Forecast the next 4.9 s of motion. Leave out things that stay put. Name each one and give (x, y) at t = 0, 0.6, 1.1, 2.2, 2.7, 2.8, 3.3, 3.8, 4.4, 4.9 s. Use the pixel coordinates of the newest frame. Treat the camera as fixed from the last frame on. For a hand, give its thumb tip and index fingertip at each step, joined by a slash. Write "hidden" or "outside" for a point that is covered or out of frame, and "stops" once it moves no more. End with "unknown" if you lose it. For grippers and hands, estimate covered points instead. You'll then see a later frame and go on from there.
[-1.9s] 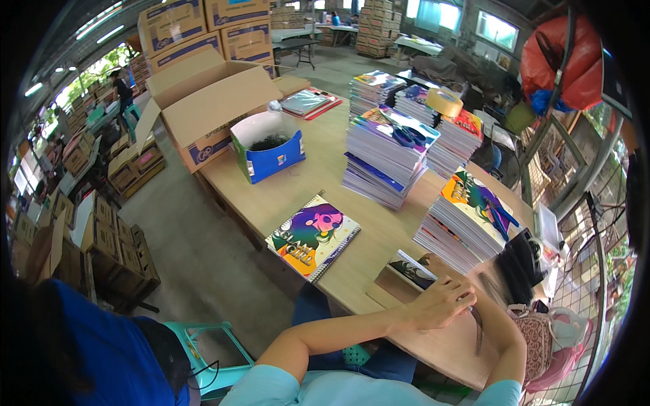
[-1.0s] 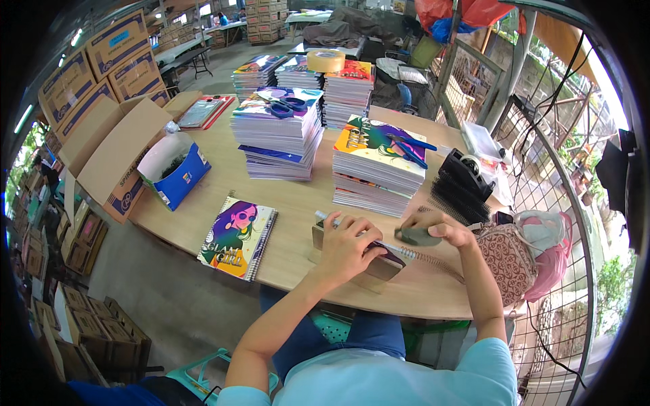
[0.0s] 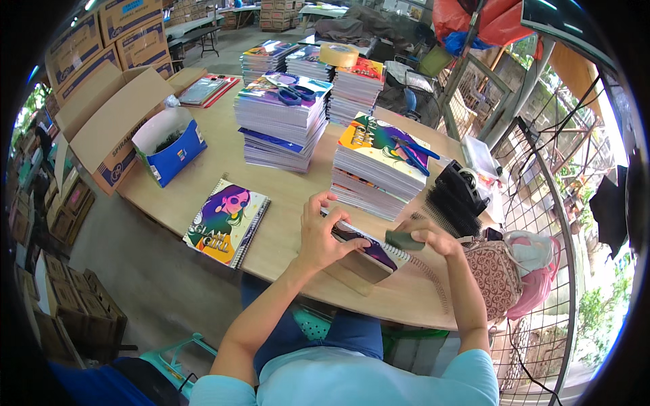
Glam Girl notebook: (362, 245) (362, 244) (366, 246) (363, 242) (370, 245) (368, 244) (368, 246) (367, 243) (231, 220) (221, 222)
dark green rubber pad: (404, 240) (385, 234) (386, 221) (347, 217) stops
blue-handled pliers: (411, 151) (411, 151) (411, 151) (411, 151) (408, 149) (414, 146) (335, 209) (379, 166) (388, 142) (390, 144)
wire spiral coil: (401, 255) (382, 245) (383, 244) (371, 237) (373, 240) (372, 238) (372, 243) (371, 238) (195, 209) (203, 208)
left hand: (366, 244)/(346, 222) (368, 245)/(346, 226) (366, 245)/(344, 223) (332, 228)/(321, 202) (336, 227)/(332, 219) (337, 226)/(333, 219) (334, 224)/(332, 222) (334, 221)/(329, 216) (266, 183)/(264, 182) (319, 142)/(310, 133)
right hand: (415, 240)/(398, 235) (391, 234)/(385, 227) (383, 221)/(365, 222) (352, 218)/(343, 212) (404, 152)/(416, 143) (412, 149)/(421, 138) (356, 211)/(340, 198) (372, 175)/(371, 163) (390, 150)/(394, 136) (391, 151)/(396, 138)

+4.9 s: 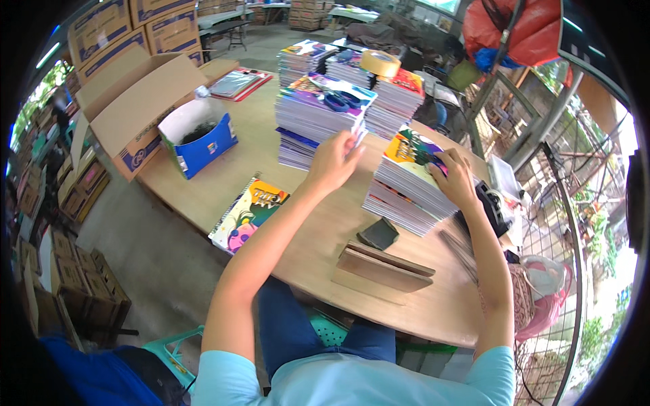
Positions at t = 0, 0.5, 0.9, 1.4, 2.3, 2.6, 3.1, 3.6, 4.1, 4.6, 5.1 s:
Glam Girl notebook: (416, 154) (414, 109) (359, 199) (342, 217) (378, 256) (402, 257) (375, 256) (372, 257) (373, 253) stops
blue-handled pliers: (431, 160) (445, 164) (448, 172) stops
wire spiral coil: hidden hidden hidden hidden hidden (451, 238) (460, 241) (441, 282) (445, 280) (446, 281) (435, 277)
left hand: (364, 151)/(354, 141) (375, 105)/(370, 91) (309, 204)/(302, 184) (306, 217)/(297, 201) (351, 259)/(337, 229) (399, 280)/(399, 246) (419, 278)/(425, 275) (415, 285)/(425, 280) (422, 278)/(425, 273) stops
right hand: (431, 168)/(437, 155) (443, 167)/(452, 154) (397, 221)/(397, 202) (391, 232)/(387, 224) (443, 271)/(427, 246) (450, 243)/(457, 239) (461, 243)/(457, 233) (438, 285)/(438, 280) (438, 283)/(438, 276) (432, 280)/(432, 271) (430, 284)/(435, 269)

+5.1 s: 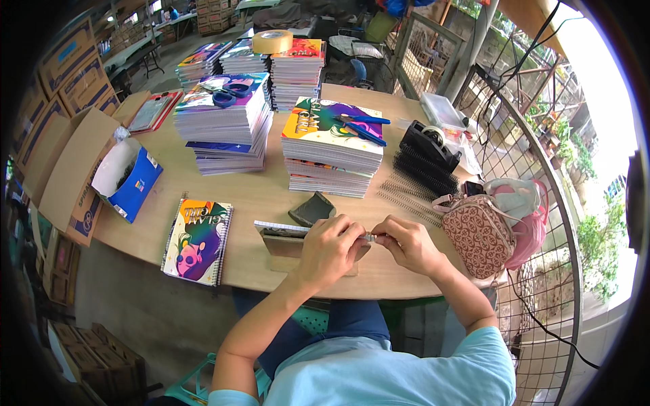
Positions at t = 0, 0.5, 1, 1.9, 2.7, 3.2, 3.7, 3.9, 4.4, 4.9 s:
Glam Girl notebook: (299, 232) (296, 229) (291, 225) (324, 234) (335, 240) stops
dark green rubber pad: (312, 209) (312, 209) (367, 201) (370, 216) (345, 219) (321, 202) (317, 209) (307, 216) stops
blue-handled pliers: (361, 125) (361, 125) (361, 125) (361, 125) (361, 125) (361, 125) (361, 125) (361, 125) (361, 125) (347, 121)
wire spiral coil: (380, 239) (391, 246) (382, 244) (368, 237) (368, 240) (349, 228) (350, 227) (344, 230) (314, 227) (346, 229)
left hand: (362, 240)/(361, 235) (375, 249)/(368, 241) (371, 244)/(363, 226) (325, 231)/(297, 213) (334, 235)/(305, 209) (300, 231)/(285, 204) (303, 230)/(281, 196) (300, 228)/(294, 211) (297, 226)/(295, 217) (305, 225)/(301, 217)
right hand: (378, 247)/(377, 231) (334, 204)/(338, 187) (378, 208)/(364, 201) (376, 212)/(358, 209) (359, 219)/(342, 212) (340, 199)/(324, 200) (320, 217)/(315, 205) (338, 186)/(328, 165) (312, 215)/(316, 199) (342, 137)/(344, 118)

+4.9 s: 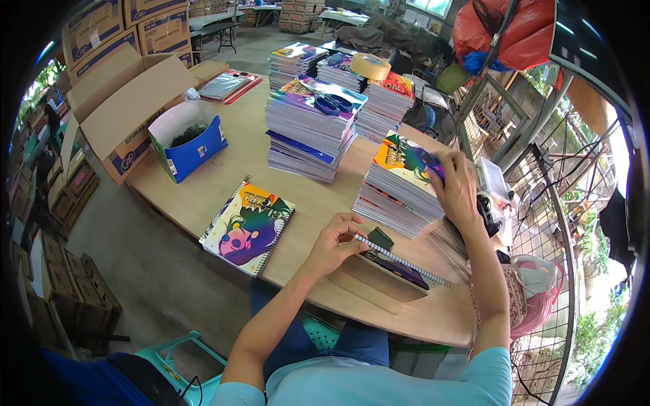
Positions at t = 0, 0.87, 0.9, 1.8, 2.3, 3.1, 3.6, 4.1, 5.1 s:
Glam Girl notebook: (393, 266) (392, 261) (392, 262) (251, 223) (244, 225) stops
Glam Girl notebook: (408, 162) (408, 162) (408, 162) (408, 162) (408, 162) (407, 150) (343, 232) (386, 265) (358, 253)
wire spiral coil: (404, 262) (404, 259) (404, 260) (275, 241) hidden hidden (273, 241) stops
left hand: (366, 248)/(364, 239) (363, 246)/(358, 228) (363, 247)/(357, 228) (215, 204)/(214, 204) (327, 170)/(319, 151) (358, 151)/(348, 121) (315, 236)/(307, 220) (357, 268)/(332, 234) (417, 274)/(420, 271)
right hand: (425, 181)/(431, 165) (418, 183)/(422, 169) (421, 180)/(425, 166) (430, 183)/(436, 156) (427, 177)/(429, 159) (430, 195)/(447, 164) (378, 253)/(380, 241) (430, 250)/(435, 242) (430, 279)/(433, 271)

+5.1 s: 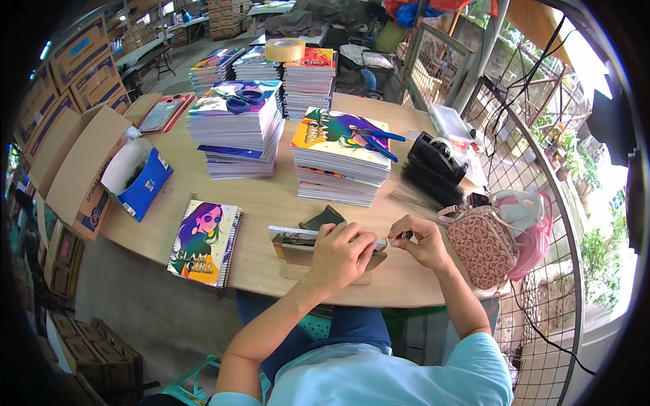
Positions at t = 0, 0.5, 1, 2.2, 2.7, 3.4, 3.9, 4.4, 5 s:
Glam Girl notebook: (310, 239) (312, 239) (314, 238) (315, 241) (318, 236) (317, 234) (349, 244) (343, 241) (351, 245)
dark green rubber pad: (324, 218) (324, 218) (324, 218) (324, 218) (329, 225) (395, 238) (391, 222) (394, 233) (375, 231)
wire spiral coil: (400, 238) (390, 244) (394, 246) (401, 247) (410, 256) (406, 254) (406, 260) (394, 249) (389, 249)
left hand: (373, 244)/(374, 241) (370, 244)/(373, 230) (368, 246)/(372, 227) (382, 259)/(386, 235) (395, 251)/(388, 242) (374, 251)/(369, 240) (365, 245)/(344, 217) (362, 241)/(324, 220) (361, 245)/(326, 225)
right hand: (391, 246)/(391, 237) (385, 250)/(383, 235) (376, 252)/(407, 208) (375, 217)/(368, 199) (333, 239)/(324, 216) (414, 226)/(395, 225) (391, 227)/(386, 223) (407, 226)/(388, 228) (380, 229)/(367, 225)

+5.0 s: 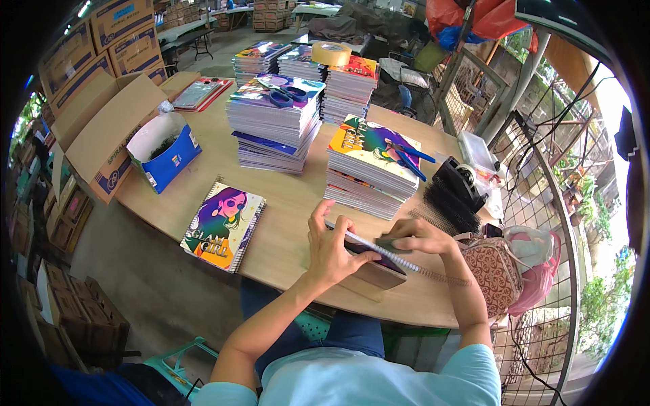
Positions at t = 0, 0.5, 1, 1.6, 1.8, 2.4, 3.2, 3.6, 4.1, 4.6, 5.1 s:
Glam Girl notebook: (370, 254) (374, 254) (370, 249) (371, 251) (370, 253) (371, 252) (375, 258) (305, 211) (225, 228) (214, 224) (214, 224)
Glam Girl notebook: (376, 145) (376, 145) (376, 145) (376, 145) (376, 145) (376, 145) (376, 145) (376, 145) (376, 145) (374, 144) (369, 118)
dark green rubber pad: (395, 244) (397, 228) (353, 224) (338, 221) (344, 227) stops
blue-handled pliers: (406, 154) (406, 154) (406, 154) (406, 154) (406, 154) (395, 159) (407, 220) (404, 224) (401, 230) stops
wire spiral coil: (404, 263) (403, 256) (377, 244) (380, 245) (378, 245) (381, 246) (389, 253) (320, 205) (199, 212) stops
slotted wooden stand: (366, 276) (366, 276) (366, 276) (366, 276) (366, 276) (366, 276) (366, 276) (366, 276) (354, 268) (354, 258) (357, 258)
left hand: (380, 255)/(350, 230) (381, 252)/(351, 228) (339, 233)/(334, 219) (342, 235)/(327, 203) (343, 238)/(329, 210) (346, 233)/(343, 221) (362, 239)/(351, 199) (273, 171)/(278, 171) (262, 193)/(260, 190) (346, 141)/(333, 134) (333, 117)/(327, 107)
right hand: (400, 243)/(388, 237) (391, 229)/(377, 223) (378, 228)/(365, 222) (353, 224)/(348, 221) (372, 211)/(366, 202) (390, 169)/(392, 148) (396, 222)/(400, 214) (405, 235)/(408, 219) (384, 275)/(384, 252) (382, 271)/(384, 235) (420, 176)/(442, 150)

